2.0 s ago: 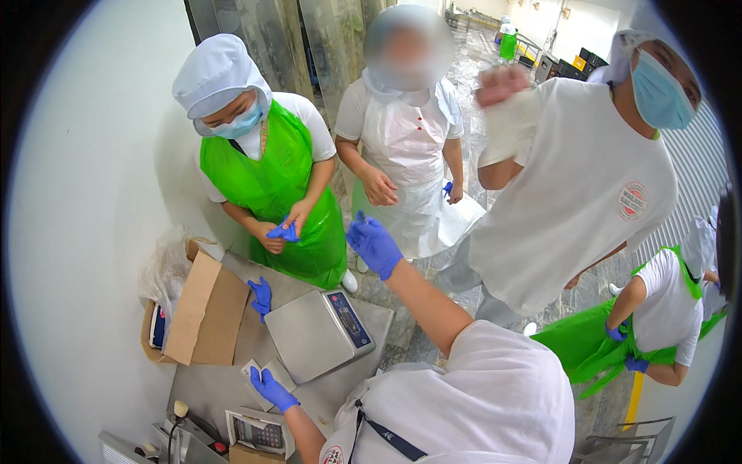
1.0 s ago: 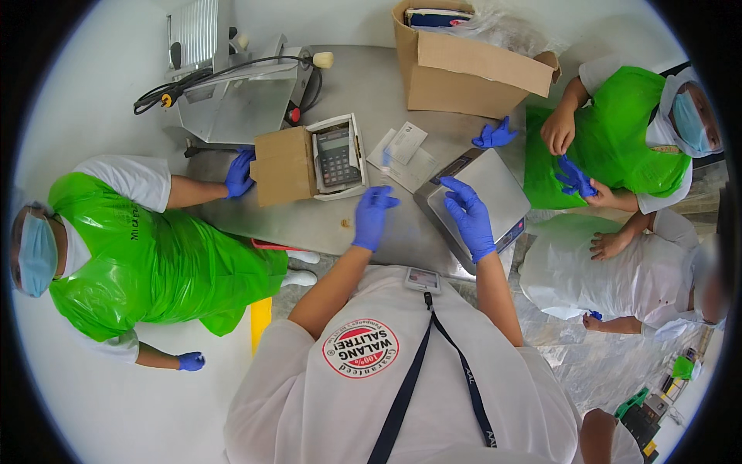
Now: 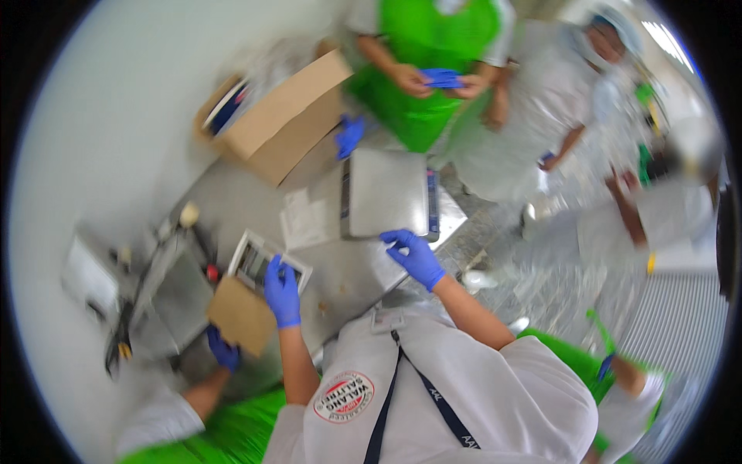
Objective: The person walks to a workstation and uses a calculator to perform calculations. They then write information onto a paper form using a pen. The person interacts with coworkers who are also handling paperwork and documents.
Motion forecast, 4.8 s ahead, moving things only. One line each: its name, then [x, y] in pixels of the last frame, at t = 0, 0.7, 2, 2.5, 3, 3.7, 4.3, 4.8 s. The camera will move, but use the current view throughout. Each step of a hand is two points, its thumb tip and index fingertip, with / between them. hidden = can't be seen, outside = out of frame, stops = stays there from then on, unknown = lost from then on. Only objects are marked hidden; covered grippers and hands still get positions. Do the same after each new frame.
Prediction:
blue-capped pen: [282, 267] hidden [269, 257] [269, 257] hidden hidden [271, 274] [354, 220]
white printed paper form: [306, 226] [306, 226] [306, 226] [304, 223] [294, 202] [397, 183] [403, 185] [391, 188]
left hand: [288, 267]/[280, 257] [321, 209]/[315, 201] [330, 235]/[311, 225] [319, 231]/[288, 250] [299, 210]/[285, 202] [278, 274]/[276, 275] [289, 279]/[284, 274] [367, 235]/[365, 225]
right hand: [391, 250]/[385, 238] [483, 288]/[483, 282] [430, 136]/[439, 105] [409, 156]/[410, 146] [431, 122]/[427, 118] [416, 170]/[406, 150] [419, 172]/[412, 150] [400, 200]/[393, 172]

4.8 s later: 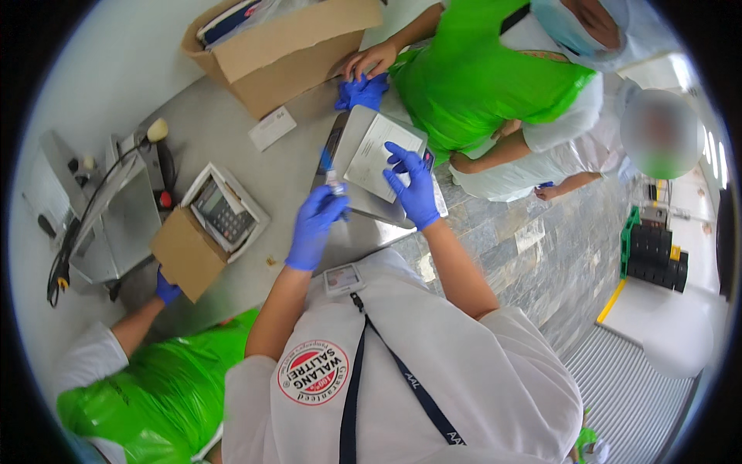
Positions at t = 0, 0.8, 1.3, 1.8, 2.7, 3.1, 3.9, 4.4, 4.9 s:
blue-capped pen: [333, 181] [414, 171] [425, 152] [412, 164] [419, 140] [415, 147] [398, 166] [383, 140] [378, 133]
white printed paper form: [384, 157] [395, 129] [395, 129] [395, 129] [395, 129] [395, 129] [354, 138] [356, 138] [349, 152]
steel digital weighing scale: [373, 166] [373, 166] [373, 166] [373, 166] [370, 168] [361, 168] stops
left hand: [342, 201]/[343, 190] [402, 203]/[395, 177] [426, 189]/[415, 162] [424, 203]/[409, 174] [361, 207]/[356, 212] [333, 200]/[329, 205] [365, 204]/[348, 178] [378, 209]/[363, 182] [387, 213]/[373, 185]
right hand: [390, 174]/[394, 143] [404, 175]/[401, 159] [418, 164]/[414, 144] [412, 172]/[406, 152] [410, 137]/[408, 118] [407, 144]/[405, 124] [384, 167]/[376, 145] [373, 144]/[372, 132] [374, 142]/[370, 125]

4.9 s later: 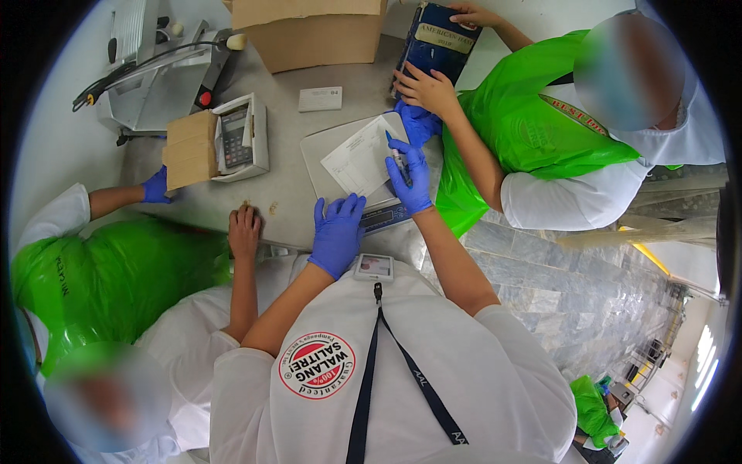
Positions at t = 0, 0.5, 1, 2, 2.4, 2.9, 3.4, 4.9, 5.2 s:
blue-capped pen: [397, 157] [396, 148] [389, 157] [390, 159] [408, 166] [408, 179] [407, 186] [394, 200] [392, 201]
left hand: [360, 230]/[363, 198] [358, 236]/[356, 205] [359, 233]/[354, 197] [351, 210]/[331, 180] [323, 190]/[310, 174] [339, 200]/[320, 155] [349, 205]/[319, 179] [348, 205]/[305, 178] [295, 179]/[271, 166]
right hand: [388, 161]/[394, 144] [387, 147]/[391, 135] [392, 171]/[385, 146] [401, 170]/[407, 167] [408, 184]/[411, 188] [412, 194]/[416, 188] [409, 194]/[403, 178] [398, 211]/[390, 191] [395, 213]/[387, 194]

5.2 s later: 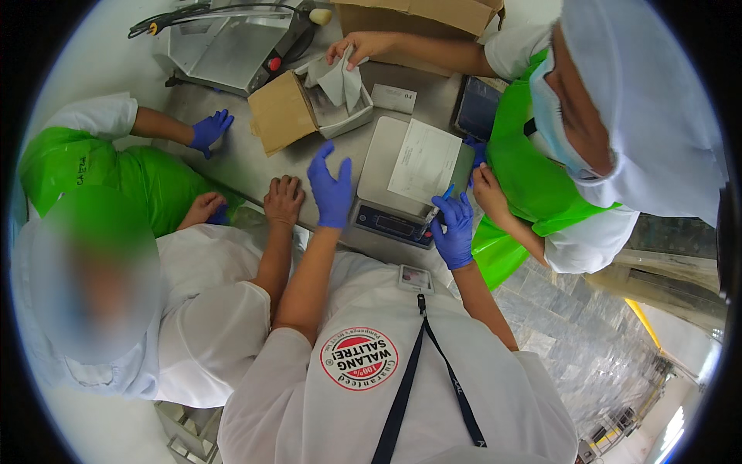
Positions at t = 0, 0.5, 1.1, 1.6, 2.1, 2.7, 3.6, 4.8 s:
blue-capped pen: [437, 208] [420, 211] [409, 220] [410, 223] [411, 224] [410, 228] [412, 234] [435, 238]
crumpled white paper slip: [336, 81] [336, 81] [336, 81] [336, 81] [336, 81] [336, 81] [336, 81] [400, 180]
left hand: [350, 163]/[330, 144] [340, 146]/[335, 133] [363, 169]/[354, 150] [368, 191]/[355, 168] [368, 190]/[351, 167] [373, 190]/[354, 168] [368, 188]/[350, 163] [368, 198]/[368, 188]
right hand: [437, 220]/[435, 199] [422, 222]/[421, 200] [413, 229]/[409, 211] [415, 231]/[410, 213] [415, 233]/[411, 215] [414, 237]/[408, 219] [414, 239]/[412, 222] [414, 243]/[417, 222]

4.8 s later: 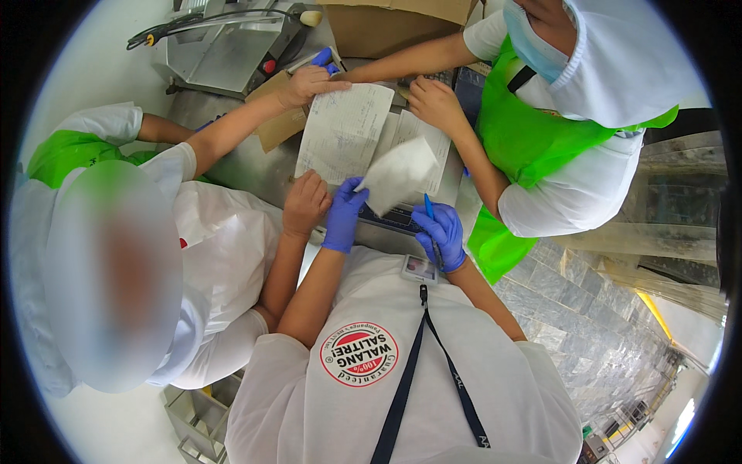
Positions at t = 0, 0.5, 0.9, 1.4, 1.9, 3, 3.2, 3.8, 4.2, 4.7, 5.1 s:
blue-capped pen: [434, 230] [388, 171] [378, 170] [418, 218] [408, 213] [408, 220] stops
creased handwritten paper sheet: [344, 130] [344, 130] [349, 124] [292, 95] [252, 46] [243, 82] [245, 82] [252, 78] [250, 74] [254, 66] [285, 54]
crumpled white paper slip: [398, 174] [380, 202] [358, 183] [369, 176] [355, 146] [347, 164] stops
left hand: [367, 192]/[367, 183] [369, 186]/[367, 177] [343, 145]/[327, 125] [292, 103]/[283, 88] [240, 72]/[231, 70] [252, 125]/[237, 114] [256, 124]/[243, 110] [260, 124]/[248, 108] [259, 115]/[247, 104] [272, 107]/[259, 95] [301, 95]/[293, 84]
right hand: [413, 236]/[415, 215] [378, 187]/[376, 164] [379, 170]/[367, 163] [410, 216]/[404, 203] [403, 216]/[394, 201] [403, 222]/[392, 207] stops

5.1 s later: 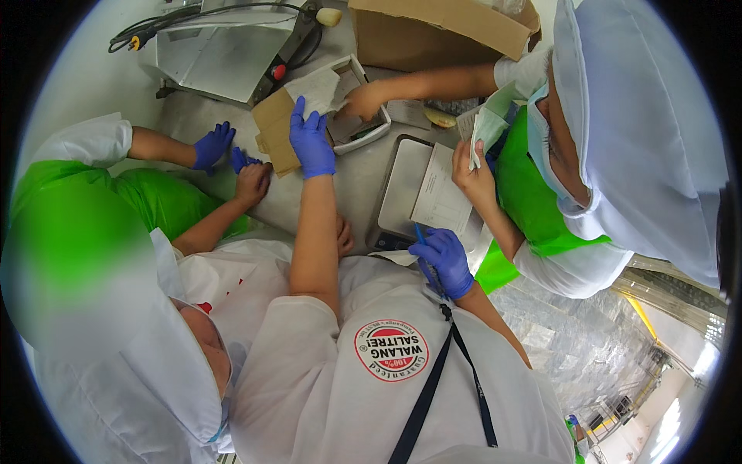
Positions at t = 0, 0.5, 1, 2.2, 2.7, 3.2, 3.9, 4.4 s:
blue-capped pen: [428, 260] [428, 261] [426, 261] [425, 263] [426, 263] [426, 262] [432, 261] [474, 264]
creased handwritten paper sheet: [314, 92] [293, 92] [291, 88] [322, 77] [318, 74] [324, 80] hidden hidden
crumpled white paper slip: [395, 256] [395, 256] [394, 257] [394, 258] [396, 257] [394, 256] [400, 259] [419, 258]
left hand: [314, 113]/[304, 99] [281, 113]/[281, 101] [285, 109]/[280, 96] [327, 93]/[324, 79] [310, 93]/[303, 80] [321, 100]/[314, 87] [307, 125]/[318, 121] [351, 167]/[362, 134]
right hand: [421, 259]/[413, 248] [419, 260]/[413, 249] [418, 262]/[412, 249] [417, 261]/[411, 250] [419, 261]/[413, 250] [419, 260]/[413, 249] [420, 258]/[417, 247] [449, 246]/[460, 241]

